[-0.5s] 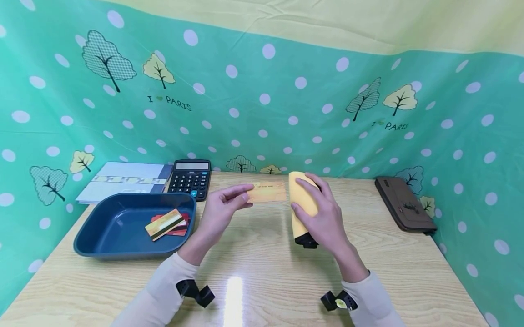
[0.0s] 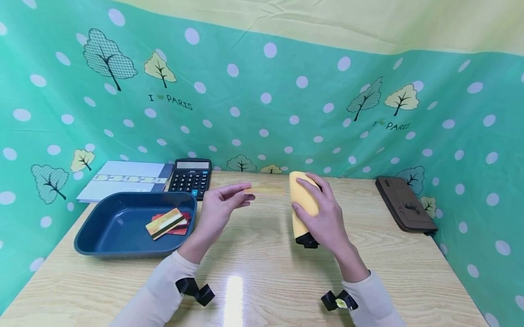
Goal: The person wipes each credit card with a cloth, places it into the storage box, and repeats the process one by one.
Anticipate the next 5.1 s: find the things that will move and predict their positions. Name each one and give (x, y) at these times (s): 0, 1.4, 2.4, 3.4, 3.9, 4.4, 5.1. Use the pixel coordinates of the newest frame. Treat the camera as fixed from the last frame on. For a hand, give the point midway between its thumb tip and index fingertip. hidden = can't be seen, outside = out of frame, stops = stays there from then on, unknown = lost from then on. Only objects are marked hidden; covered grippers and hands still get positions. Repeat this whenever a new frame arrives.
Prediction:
yellow cloth with black backing: (303, 209) (300, 211) (295, 213) (286, 218) (280, 222) (276, 225) (290, 216)
left hand: (244, 190) (244, 188) (249, 192) (252, 193) (256, 195) (257, 198) (253, 195)
right hand: (293, 193) (289, 196) (282, 200) (274, 205) (266, 211) (262, 214) (276, 202)

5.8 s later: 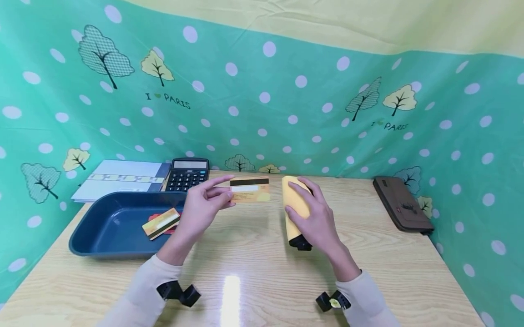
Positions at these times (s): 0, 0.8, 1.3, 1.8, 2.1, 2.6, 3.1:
gold credit card with black stripe: (250, 190) (176, 194) (163, 206) (166, 212) (166, 214) (174, 221) (174, 221)
yellow cloth with black backing: (296, 212) (300, 211) (300, 210) (301, 210) (300, 211) (310, 207) (343, 225)
left hand: (227, 185) (151, 188) (141, 200) (148, 205) (148, 206) (146, 200) (174, 187)
right hand: (285, 197) (288, 196) (289, 195) (290, 195) (289, 195) (301, 193) (332, 209)

